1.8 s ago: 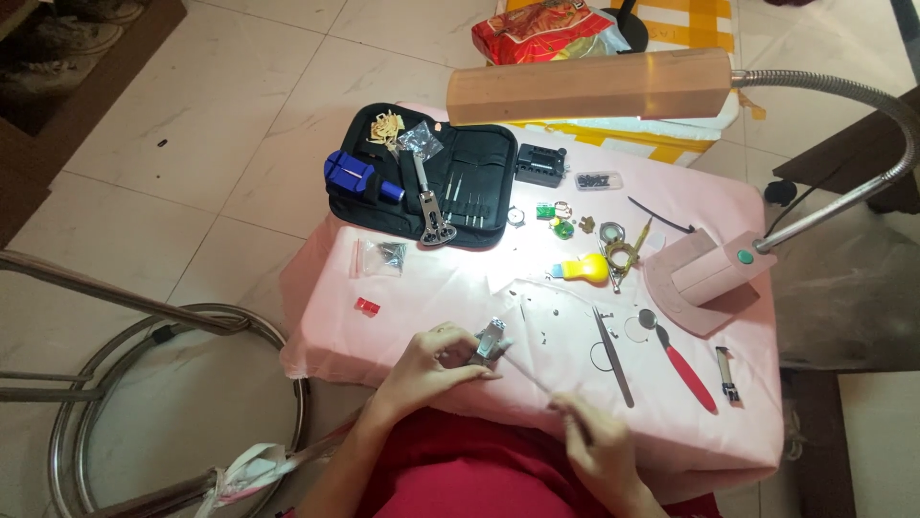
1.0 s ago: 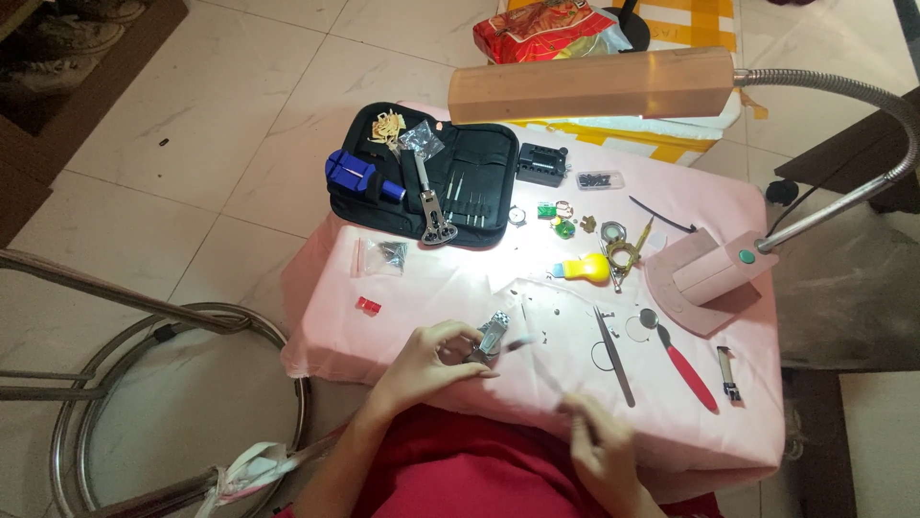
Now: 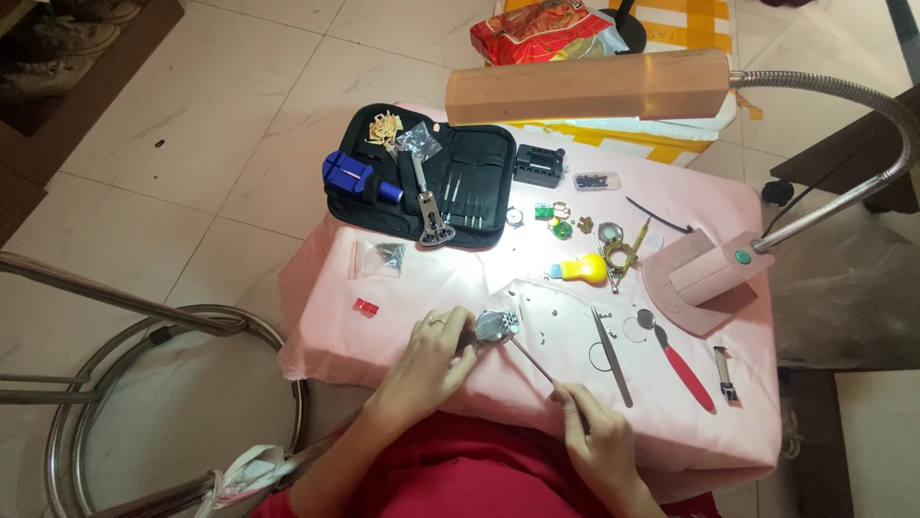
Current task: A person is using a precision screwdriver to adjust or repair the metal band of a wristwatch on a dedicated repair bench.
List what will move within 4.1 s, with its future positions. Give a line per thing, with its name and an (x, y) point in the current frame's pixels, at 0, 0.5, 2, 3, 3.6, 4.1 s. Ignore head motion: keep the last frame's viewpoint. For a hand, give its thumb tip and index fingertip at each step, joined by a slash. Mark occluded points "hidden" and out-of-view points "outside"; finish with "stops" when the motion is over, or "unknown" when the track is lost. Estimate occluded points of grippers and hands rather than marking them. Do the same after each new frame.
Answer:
silver metal-band wristwatch: (492, 327) (490, 318) (470, 306) (506, 344) (494, 340) (481, 334)
small watchmaker's hammer: (543, 373) (547, 367) (489, 292) (581, 285) (578, 269) (537, 347)
left hand: (473, 350)/(473, 338) (491, 324)/(478, 324) (463, 306)/(474, 300) (499, 324)/(510, 332) (492, 315)/(511, 317) (476, 336)/(470, 337)
right hand: (563, 397)/(554, 395) (568, 388)/(554, 394) (505, 316)/(493, 342) (579, 302)/(548, 313) (561, 290)/(538, 308) (550, 367)/(530, 361)

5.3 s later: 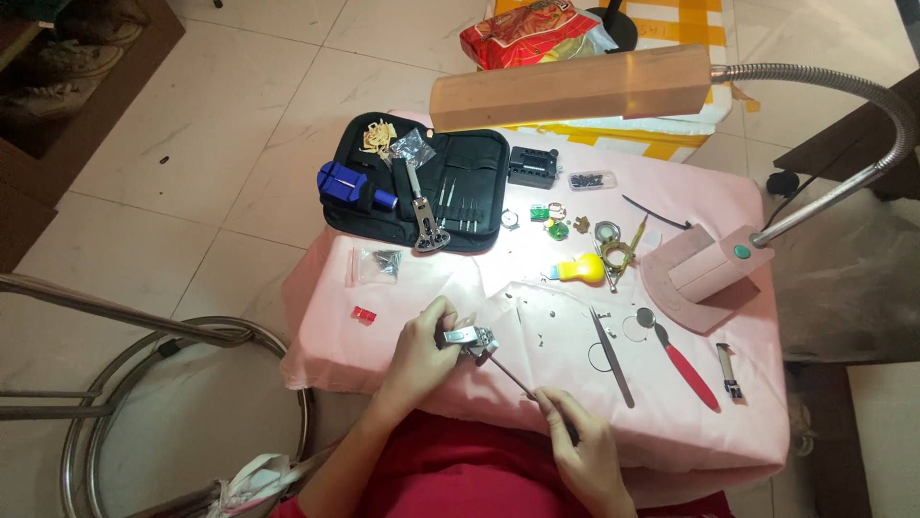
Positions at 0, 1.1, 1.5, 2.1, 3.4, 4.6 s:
silver metal-band wristwatch: (469, 340) (479, 331) (472, 326) (473, 319) (497, 334) (497, 326)
small watchmaker's hammer: (522, 386) (534, 380) (515, 380) (528, 367) (546, 373) (560, 351)
left hand: (471, 321)/(444, 334) (489, 306)/(468, 315) (471, 295)/(452, 312) (461, 285)/(449, 313) (495, 342)/(491, 323) (512, 353)/(516, 301)
right hand: (542, 404)/(528, 397) (551, 400)/(539, 392) (531, 400)/(509, 395) (533, 394)/(516, 378) (559, 388)/(549, 418) (575, 375)/(553, 369)

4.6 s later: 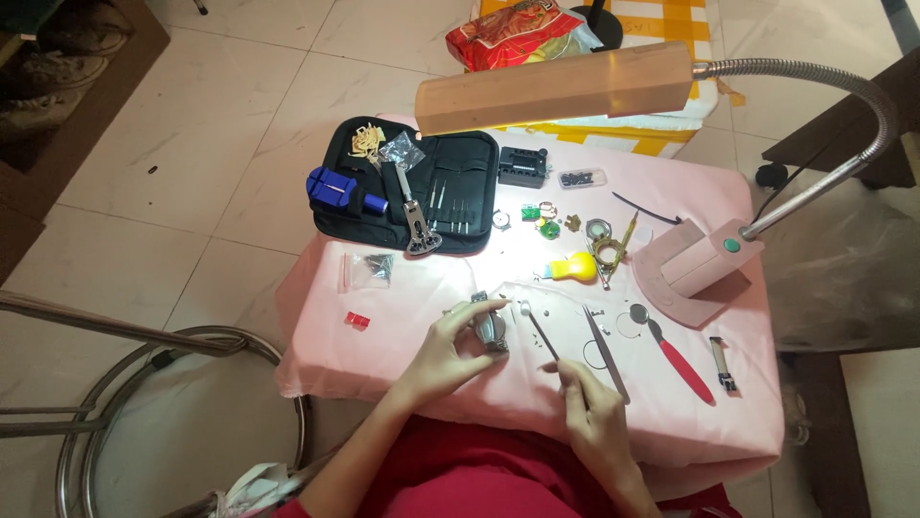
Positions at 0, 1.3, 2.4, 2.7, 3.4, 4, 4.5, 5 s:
small watchmaker's hammer: (552, 351) (564, 352) (565, 344) (551, 350) (543, 362) (551, 353) (528, 320) (525, 315)
left hand: (505, 355)/(506, 303) (501, 357)/(525, 316) (488, 359)/(516, 330) (488, 359)/(508, 324) (517, 356)/(514, 310) (511, 352)/(500, 287) (513, 355)/(476, 282) (497, 355)/(474, 280)
right hand: (568, 374)/(546, 370) (581, 384)/(565, 345) (605, 373)/(569, 341) (570, 396)/(547, 342) (553, 402)/(538, 356) (604, 385)/(548, 346) (514, 356)/(530, 350) (518, 341)/(525, 339)

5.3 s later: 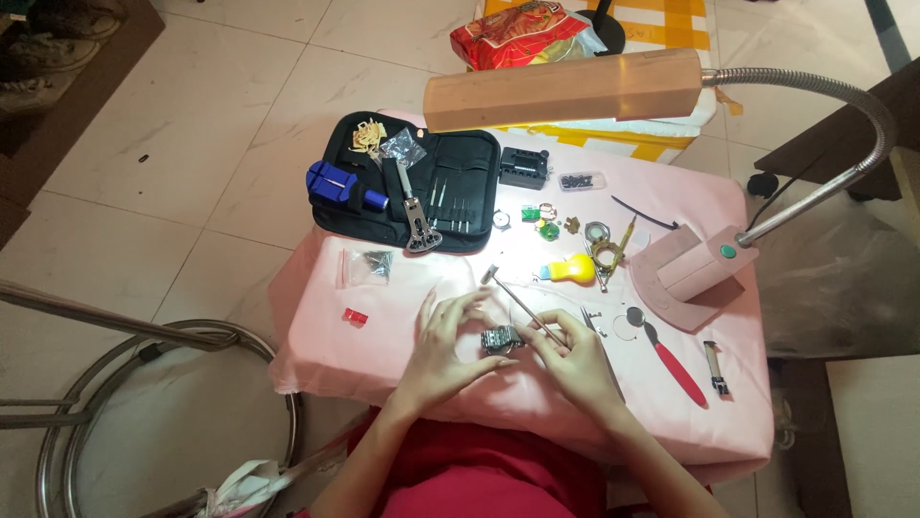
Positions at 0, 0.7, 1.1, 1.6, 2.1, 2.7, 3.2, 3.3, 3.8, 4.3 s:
small watchmaker's hammer: (529, 312) (569, 356) (547, 320) (523, 303) (535, 299) (537, 297) (523, 304) (522, 301) (544, 290) (550, 290)
left hand: (510, 364)/(490, 294) (516, 368)/(509, 330) (516, 367)/(515, 329) (515, 363)/(518, 312) (523, 360)/(521, 319) (528, 361)/(527, 310) (532, 366)/(530, 308) (532, 367)/(528, 311) stops
right hand: (525, 331)/(525, 329) (594, 379)/(588, 371) (542, 346)/(546, 331) (524, 317)/(516, 315) (538, 318)/(532, 304) (549, 323)/(531, 311) (528, 316)/(520, 319) (531, 316)/(524, 320) (559, 306)/(545, 321) (534, 321)/(549, 331)

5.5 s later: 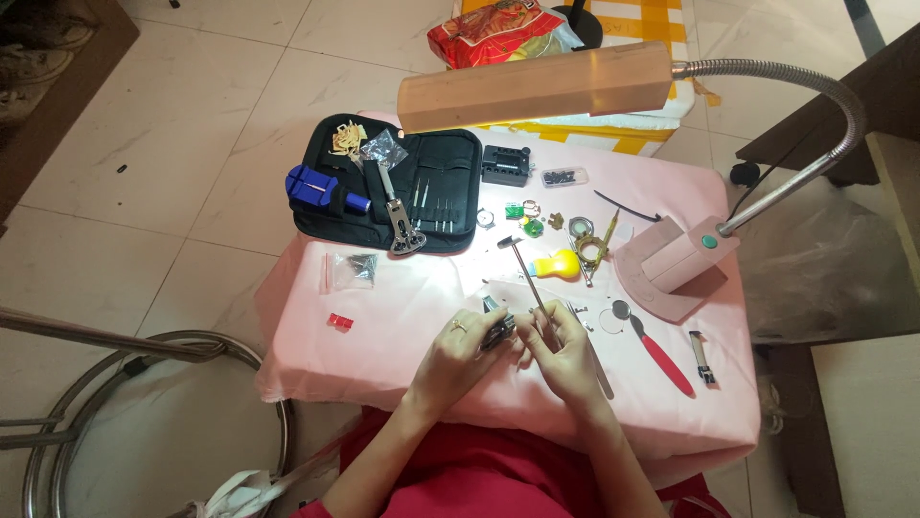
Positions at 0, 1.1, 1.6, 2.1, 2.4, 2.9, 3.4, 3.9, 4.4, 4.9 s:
small watchmaker's hammer: (532, 286) (536, 285) (536, 285) (567, 287) (543, 284) (560, 279) (554, 279) (543, 279) (551, 282) (557, 293)
left hand: (511, 337)/(509, 311) (526, 360)/(514, 292) (506, 366)/(501, 284) (517, 359)/(513, 316) (515, 352)/(512, 307) (520, 357)/(517, 315) (515, 355)/(517, 301) (508, 352)/(508, 325) (509, 362)/(508, 327) (513, 370)/(517, 336)
right hand: (520, 324)/(532, 330) (515, 330)/(532, 333) (517, 331)/(543, 334) (533, 318)/(551, 335) (514, 325)/(535, 331) (527, 320)/(551, 326) (527, 324)/(539, 324) (521, 334)/(546, 330) (510, 338)/(540, 335) (517, 326)/(540, 341)

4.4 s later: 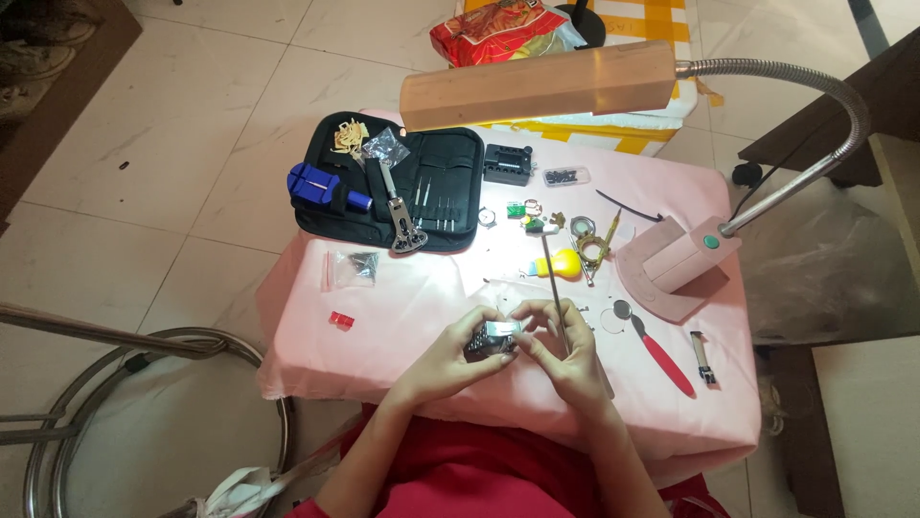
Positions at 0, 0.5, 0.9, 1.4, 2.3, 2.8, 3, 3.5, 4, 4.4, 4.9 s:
silver metal-band wristwatch: (494, 338) (496, 342) (498, 339) (497, 339) (491, 344) (486, 346) (483, 342) (483, 351) (487, 356) (496, 359) (490, 352)
small watchmaker's hammer: (553, 282) (559, 293) (564, 293) (557, 290) (551, 298) (536, 292) (537, 292) (540, 292) (544, 304) (563, 363) (564, 363)
left hand: (510, 361)/(510, 327) (515, 369)/(519, 336) (515, 364)/(518, 332) (515, 362)/(518, 333) (510, 367)/(508, 319) (513, 374)/(505, 317) (504, 361)/(495, 314) (510, 371)/(496, 322) (500, 374)/(495, 330) (501, 365)/(498, 349) (503, 362)/(495, 337)
right hand: (512, 338)/(542, 334) (518, 326)/(542, 340) (522, 320)/(546, 340) (520, 317)/(546, 341) (521, 334)/(550, 350) (509, 337)/(518, 322) (511, 336)/(525, 332) (510, 334)/(522, 332) (555, 330)/(553, 356) (580, 389)/(571, 368) (578, 388)/(568, 363)

